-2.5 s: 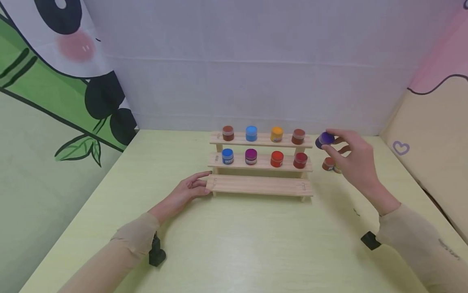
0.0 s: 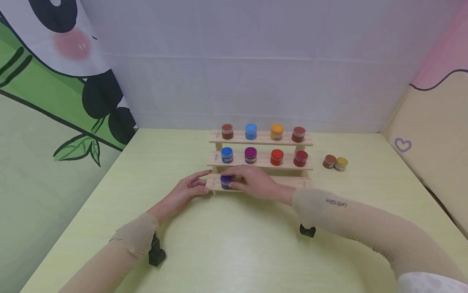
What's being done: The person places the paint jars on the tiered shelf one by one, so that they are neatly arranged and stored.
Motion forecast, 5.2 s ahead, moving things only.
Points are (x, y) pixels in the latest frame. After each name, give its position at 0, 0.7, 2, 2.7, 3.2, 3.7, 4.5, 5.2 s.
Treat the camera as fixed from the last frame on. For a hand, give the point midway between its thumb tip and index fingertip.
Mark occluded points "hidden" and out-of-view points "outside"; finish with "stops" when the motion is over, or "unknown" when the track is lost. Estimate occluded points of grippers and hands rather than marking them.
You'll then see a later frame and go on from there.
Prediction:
right hand: (219, 180) (219, 179) (244, 172) (292, 147) (319, 138) (329, 144) (330, 158) (332, 162)

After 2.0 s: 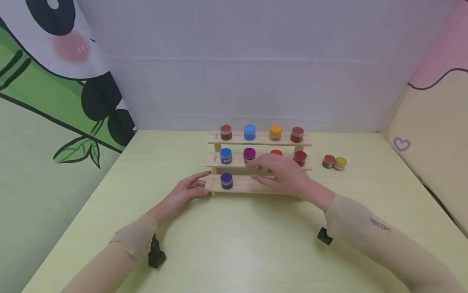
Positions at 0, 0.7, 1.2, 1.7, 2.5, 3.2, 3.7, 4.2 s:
mustard yellow paint jar: (340, 164) (340, 164) (340, 164) (340, 164) (340, 164) (340, 164) (344, 158) (341, 152)
right hand: (243, 173) (290, 148) (318, 139) (328, 144) (329, 158) (331, 162) (335, 156) (333, 149)

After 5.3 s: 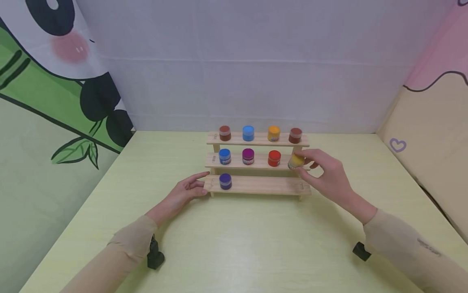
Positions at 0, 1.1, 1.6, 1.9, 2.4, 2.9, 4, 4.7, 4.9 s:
mustard yellow paint jar: (296, 162) (256, 183) (251, 183) stops
right hand: (290, 162) (248, 182) (245, 181) (244, 180) (243, 180) (245, 178) (291, 142) (314, 140) (317, 140)

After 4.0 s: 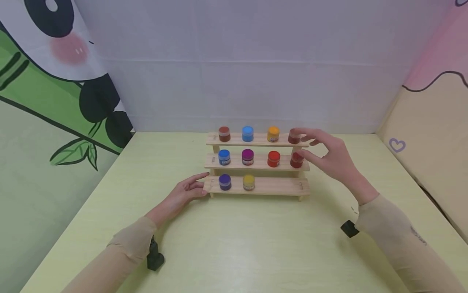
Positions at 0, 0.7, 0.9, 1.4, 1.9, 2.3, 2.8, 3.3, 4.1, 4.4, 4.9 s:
reddish-brown paint jar: (325, 163) (325, 163) (325, 163) (325, 163) (325, 163) (325, 163) (325, 163) (325, 163) (328, 160) (329, 157) (333, 150)
right hand: (290, 143) (314, 141) (316, 141) (317, 144) (316, 149) (316, 153) (317, 157) (317, 160) (319, 157) (321, 154) (324, 147)

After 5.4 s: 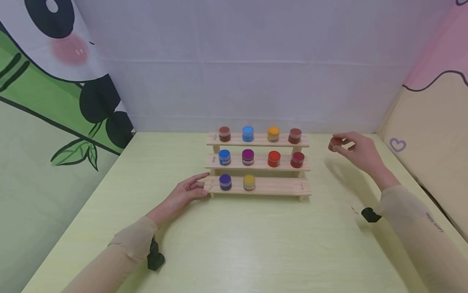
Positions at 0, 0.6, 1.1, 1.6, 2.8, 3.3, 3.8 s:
reddish-brown paint jar: (335, 144) (331, 138) (321, 139) (308, 145) (281, 167) (274, 177) (273, 183)
right hand: (326, 142) (321, 135) (313, 136) (300, 144) (273, 167) (266, 176) (266, 181)

